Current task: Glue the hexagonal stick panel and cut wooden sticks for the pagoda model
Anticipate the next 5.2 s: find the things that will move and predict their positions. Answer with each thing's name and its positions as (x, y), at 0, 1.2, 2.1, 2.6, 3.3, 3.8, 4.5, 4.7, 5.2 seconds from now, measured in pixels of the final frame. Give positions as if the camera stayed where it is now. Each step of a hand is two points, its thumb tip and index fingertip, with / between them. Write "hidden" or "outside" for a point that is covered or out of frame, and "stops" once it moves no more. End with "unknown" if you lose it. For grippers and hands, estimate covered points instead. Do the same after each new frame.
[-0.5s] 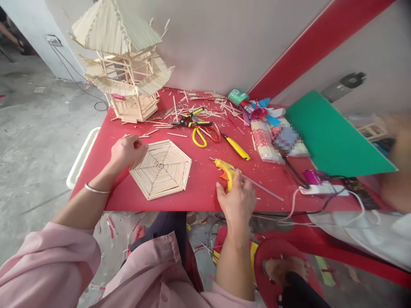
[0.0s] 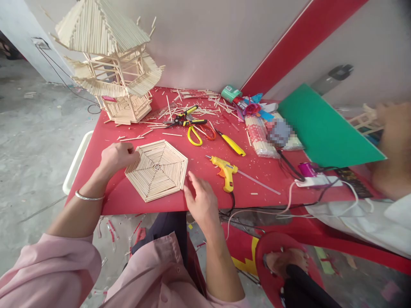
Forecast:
hexagonal stick panel: (157, 168) (167, 162) stops
short wooden stick: hidden hidden hidden (195, 135) (188, 158) (206, 134) hidden hidden hidden
left hand: (135, 154)/(131, 157) (147, 149)/(148, 148) (146, 148)/(149, 147) (145, 146)/(147, 148) (147, 148)/(147, 149) (157, 130)/(150, 139) (151, 120)/(151, 133) stops
right hand: (188, 184)/(188, 171) (200, 139)/(196, 136) (215, 127)/(211, 126) (197, 148)/(194, 146) (190, 163)/(192, 166) (207, 150)/(204, 147) (197, 95)/(192, 88) (197, 95)/(193, 96) unknown

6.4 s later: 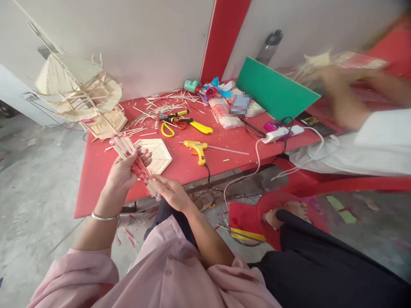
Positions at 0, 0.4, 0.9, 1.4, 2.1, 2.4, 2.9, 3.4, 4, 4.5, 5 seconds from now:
bundle of long wooden sticks: (135, 163) (139, 161) (140, 165) (134, 164) (146, 176) (152, 171) (165, 171) (218, 160) (165, 173) (164, 174) (252, 166)
clear and red plastic stick wrapper: hidden hidden hidden hidden hidden hidden hidden hidden hidden (148, 191) (161, 182)
left hand: (136, 146)/(136, 147) (141, 145)/(141, 147) (134, 144)/(139, 147) (123, 138)/(132, 145) (154, 168)/(156, 174) (162, 172)/(161, 184) (170, 178)/(171, 188) (150, 220)/(144, 218) (164, 194)/(164, 196) (152, 188)/(153, 192) (144, 195)/(145, 204)
right hand: (156, 183)/(150, 176) (153, 182)/(151, 185) (159, 175)/(160, 186) (155, 178)/(157, 192) (169, 157)/(161, 162) (155, 163)/(158, 176) (167, 146)/(158, 158) (239, 119)/(223, 137) (154, 170)/(168, 182) (151, 175)/(160, 187) (283, 129)/(255, 157)

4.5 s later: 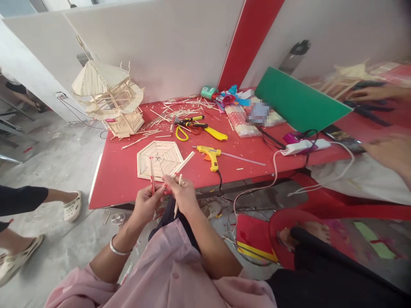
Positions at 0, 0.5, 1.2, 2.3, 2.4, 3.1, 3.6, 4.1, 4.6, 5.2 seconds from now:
bundle of long wooden sticks: (179, 175) (275, 176) (180, 184) (152, 145) (146, 142) (127, 130) (126, 132) (144, 130) (138, 130) (138, 130)
clear and red plastic stick wrapper: (162, 190) (173, 183) hidden hidden hidden hidden hidden hidden hidden hidden
left hand: (166, 188)/(165, 192) (157, 194)/(157, 203) (170, 193)/(168, 195) (152, 169)/(150, 150) (156, 160)/(150, 155) (139, 135)/(135, 146) (142, 134)/(133, 136) (146, 140)/(145, 145) stops
right hand: (166, 175)/(173, 188) (314, 141)/(278, 168) (163, 187)/(164, 191) (139, 128)/(145, 146) (129, 128)/(136, 144) (122, 134)/(122, 133) (122, 138)/(123, 140) (133, 131)/(138, 133) (135, 133)/(135, 134) (138, 133)/(137, 135)

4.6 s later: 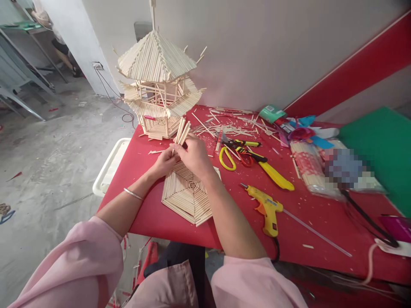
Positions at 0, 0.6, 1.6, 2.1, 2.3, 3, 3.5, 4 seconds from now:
bundle of long wooden sticks: (180, 139) (179, 140) (182, 139) (181, 139) (183, 139) (189, 138) (192, 139) (241, 127)
left hand: (184, 153)/(179, 157) (187, 152)/(181, 158) (184, 152)/(185, 154) (184, 153)/(183, 159) (184, 154)/(183, 161) (177, 147)/(175, 156) (177, 148)/(177, 157) (171, 154)/(173, 149)
right hand: (174, 143)/(174, 143) (178, 144)/(176, 146) (182, 147)/(183, 151) (182, 143)/(181, 145) (184, 143)/(184, 144) (196, 135)/(195, 140) (193, 136)/(192, 139) (236, 122)/(233, 131)

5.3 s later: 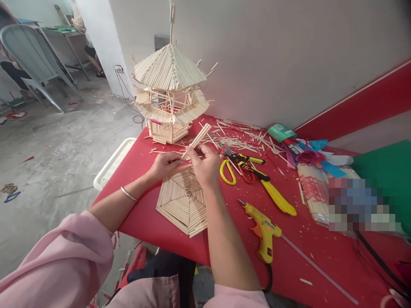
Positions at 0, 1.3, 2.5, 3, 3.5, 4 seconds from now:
bundle of long wooden sticks: (195, 144) (189, 145) (194, 140) (186, 135) (181, 134) (179, 131)
left hand: (186, 161)/(184, 163) (182, 161)/(181, 167) (170, 146)/(170, 140) (171, 145)/(173, 138) (170, 143)/(173, 140) (169, 142)/(175, 141)
right hand: (188, 145)/(188, 148) (198, 145)/(192, 141) (186, 138)/(187, 139) (174, 134)/(178, 136) (171, 133)/(174, 137) (171, 129)/(175, 135)

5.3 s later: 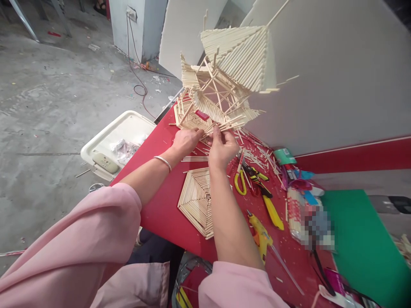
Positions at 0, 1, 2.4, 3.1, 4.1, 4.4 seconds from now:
bundle of long wooden sticks: (222, 128) (266, 150) (338, 236) (272, 174) (265, 181) (265, 181)
long wooden stick: hidden hidden (264, 190) (255, 180) (251, 174) (252, 177)
left hand: (197, 136)/(200, 138) (216, 152)/(219, 153) (258, 195)/(252, 192) (261, 187)/(248, 183) (256, 183)/(242, 180) (258, 183)/(244, 179)
right hand: (218, 125)/(213, 126) (247, 142)/(233, 144) (270, 198)/(253, 194) (246, 159)/(240, 159) (258, 188)/(260, 168) (256, 185)/(259, 168)

